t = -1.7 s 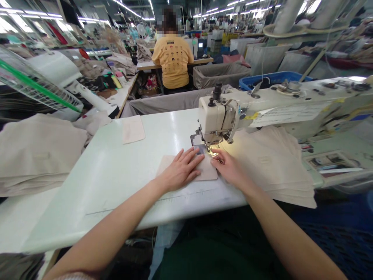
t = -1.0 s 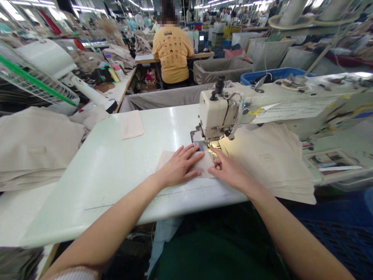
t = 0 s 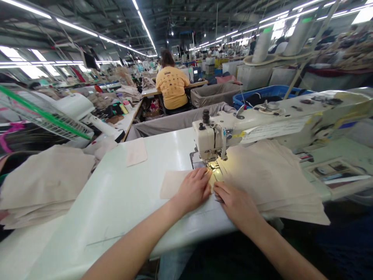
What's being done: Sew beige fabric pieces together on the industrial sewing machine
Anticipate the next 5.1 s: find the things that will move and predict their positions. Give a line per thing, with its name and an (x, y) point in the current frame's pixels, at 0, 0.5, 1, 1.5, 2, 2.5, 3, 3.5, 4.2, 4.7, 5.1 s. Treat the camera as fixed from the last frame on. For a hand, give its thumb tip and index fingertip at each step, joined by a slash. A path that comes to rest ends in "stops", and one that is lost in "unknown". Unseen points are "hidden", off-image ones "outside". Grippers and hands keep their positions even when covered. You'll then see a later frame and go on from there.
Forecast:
beige fabric piece: (188, 185) (187, 183) (187, 183) (188, 180) (184, 167) (184, 164) (183, 162) (182, 164) (213, 210) (213, 209) (211, 202)
small dark thread snips: (219, 198) (217, 194) (217, 195) (219, 197) (213, 182) (215, 190) (214, 192) (213, 191) (215, 194) (215, 193) (220, 205)
left hand: (209, 186)/(213, 175) (208, 184)/(213, 171) (209, 183)/(213, 172) (211, 196)/(217, 191) (207, 178)/(210, 178) (205, 176)/(209, 170) (204, 177)/(209, 169) (204, 176)/(206, 164) (208, 182)/(212, 174) (208, 181)/(212, 173) (213, 203)/(216, 200)
right hand: (222, 196)/(213, 192) (220, 192)/(213, 192) (221, 193)/(213, 191) (223, 195)/(213, 189) (215, 179)/(209, 176) (218, 188)/(210, 181) (218, 190)/(210, 181) (219, 189)/(210, 181) (215, 192)/(211, 186) (215, 191)/(211, 186) (222, 203)/(215, 193)

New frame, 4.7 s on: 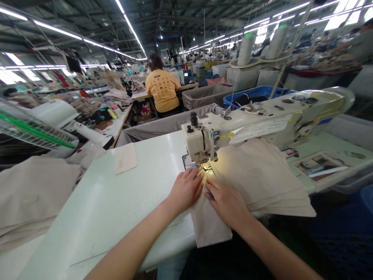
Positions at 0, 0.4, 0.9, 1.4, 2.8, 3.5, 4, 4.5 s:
beige fabric piece: (208, 212) (205, 206) (198, 183) (193, 180) (173, 135) stops
beige fabric piece: (255, 171) (255, 171) (255, 171) (255, 171) (252, 172) (247, 192) (211, 210) (206, 206)
small dark thread snips: (209, 195) (215, 208) (207, 186) (217, 201) (259, 198) (242, 237) hidden hidden
left hand: (201, 184)/(205, 175) (206, 206)/(210, 203) (202, 187)/(201, 188) (201, 190)/(203, 181) (183, 180)/(186, 172) (225, 213)/(240, 204) (180, 232)/(195, 215) (179, 230)/(192, 215)
right hand: (208, 193)/(205, 189) (216, 204)/(209, 196) (206, 187)/(205, 185) (218, 198)/(214, 196) (247, 197)/(242, 190) (234, 226)/(232, 228) (240, 231)/(227, 219) (242, 224)/(223, 210)

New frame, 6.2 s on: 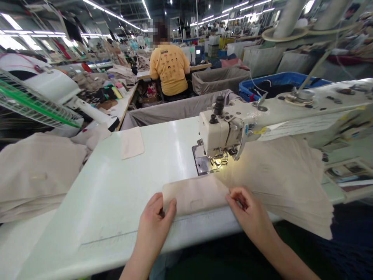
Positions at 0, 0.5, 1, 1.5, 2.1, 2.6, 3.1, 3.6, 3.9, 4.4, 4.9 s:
beige fabric piece: (196, 195) (193, 197) (197, 200) (197, 200) (196, 197) (194, 197) (194, 197) (194, 198) (194, 198) (194, 197) (205, 171)
small dark thread snips: (240, 203) (232, 203) (233, 204) (233, 204) (233, 198) (232, 198) (234, 195) (234, 195) (233, 195) (228, 199) (223, 200)
left hand: (174, 199)/(170, 215) (168, 202)/(160, 184) (170, 206)/(177, 200) (169, 205)/(177, 198) (172, 200)/(176, 198) (173, 200)/(175, 197) (173, 200)/(176, 197) (173, 199)/(176, 197) (172, 200)/(175, 197) (172, 197)/(174, 194) (204, 162)/(204, 157)
right hand: (228, 197)/(232, 202) (224, 198)/(215, 194) (220, 200)/(216, 195) (220, 200)/(216, 195) (222, 193)/(218, 193) (221, 193)/(219, 198) (222, 190)/(218, 190) (222, 191)/(219, 193) (223, 191)/(219, 193) (224, 195)/(220, 193) (218, 195)/(217, 191)

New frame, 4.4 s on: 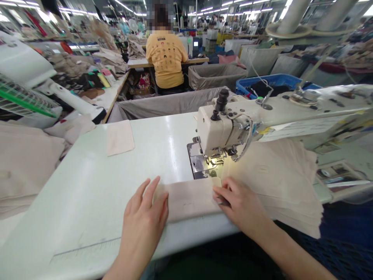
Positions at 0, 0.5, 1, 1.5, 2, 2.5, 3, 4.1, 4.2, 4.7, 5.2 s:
beige fabric piece: (188, 199) (200, 171) (200, 164) (200, 164) (197, 162) (196, 148) (192, 143) (181, 176) (181, 172) (178, 159) (178, 160)
small dark thread snips: (223, 201) (218, 202) (217, 198) (217, 198) (217, 199) (210, 182) (211, 185) (216, 191) (213, 184) (213, 192) (215, 195)
left hand: (163, 200)/(166, 195) (200, 161)/(199, 156) (200, 158)/(201, 153) (200, 159)/(201, 153) (207, 184)/(211, 182) (204, 175)/(209, 173) (200, 170)/(208, 163) (211, 190)/(210, 184) (210, 183)/(209, 181) (206, 169)/(209, 164) (205, 170)/(209, 164)
right hand: (220, 197)/(215, 195) (213, 197)/(212, 192) (213, 194)/(212, 189) (213, 193)/(212, 190) (216, 195)/(210, 184) (212, 182)/(207, 172) (212, 183)/(207, 172) (217, 189)/(211, 181) (216, 184)/(210, 179) (215, 189)/(208, 180) (216, 191)/(209, 182)

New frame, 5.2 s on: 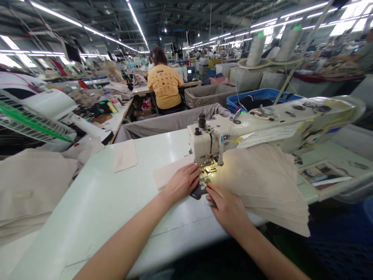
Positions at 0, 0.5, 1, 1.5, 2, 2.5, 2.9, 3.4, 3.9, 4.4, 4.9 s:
beige fabric piece: (176, 171) (178, 199) (182, 190) (178, 193) (181, 189) (182, 188) (181, 187) (179, 170) (177, 167) (207, 211) (203, 196)
small dark thread snips: (211, 201) (217, 201) (221, 207) (216, 211) (216, 203) (215, 202) (215, 204) (208, 188) (212, 203) (218, 206) (212, 194)
left hand: (200, 178)/(204, 172) (190, 185)/(198, 183) (165, 188)/(161, 188) (204, 195)/(207, 184) (206, 187)/(206, 176) (207, 186)/(206, 175) (207, 200)/(209, 196) (203, 180)/(202, 183) (199, 179)/(202, 171) (205, 204)/(208, 198) (204, 190)/(204, 188)
right hand: (212, 197)/(205, 189) (218, 196)/(210, 187) (224, 205)/(208, 195) (222, 207)/(208, 204) (222, 200)/(208, 195) (222, 199)/(207, 191) (223, 203)/(208, 191) (212, 185)/(203, 180) (215, 200)/(205, 189) (219, 204)/(211, 200) (215, 194)/(209, 192)

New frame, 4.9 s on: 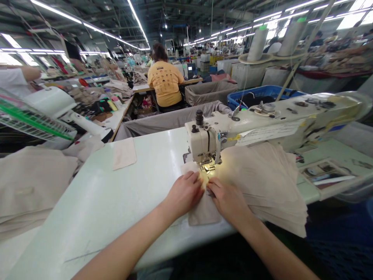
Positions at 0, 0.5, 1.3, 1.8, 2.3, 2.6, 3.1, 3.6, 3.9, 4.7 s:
beige fabric piece: (201, 194) (199, 183) (196, 184) (183, 158) (177, 144) stops
beige fabric piece: (259, 175) (259, 175) (259, 175) (259, 175) (250, 173) (248, 173) (250, 181) (191, 216) (187, 199) (183, 202)
small dark thread snips: (210, 192) (219, 202) (219, 203) (220, 204) (248, 188) (247, 192) (246, 219) (233, 202) (227, 194) (223, 204)
left hand: (202, 189)/(203, 186) (199, 189)/(203, 183) (202, 206)/(201, 187) (180, 183)/(183, 173) (182, 180)/(184, 172) (201, 192)/(210, 186) (225, 200)/(236, 188) (155, 232)/(179, 222) (164, 202)/(162, 211) (159, 209)/(152, 194)
right hand: (213, 192)/(207, 191) (217, 196)/(214, 196) (219, 200)/(213, 199) (220, 201)/(214, 200) (242, 186)/(237, 187) (240, 190)/(237, 189) (241, 208)/(231, 209) (226, 241)/(207, 226) (213, 196)/(216, 191) (209, 203)/(209, 200)

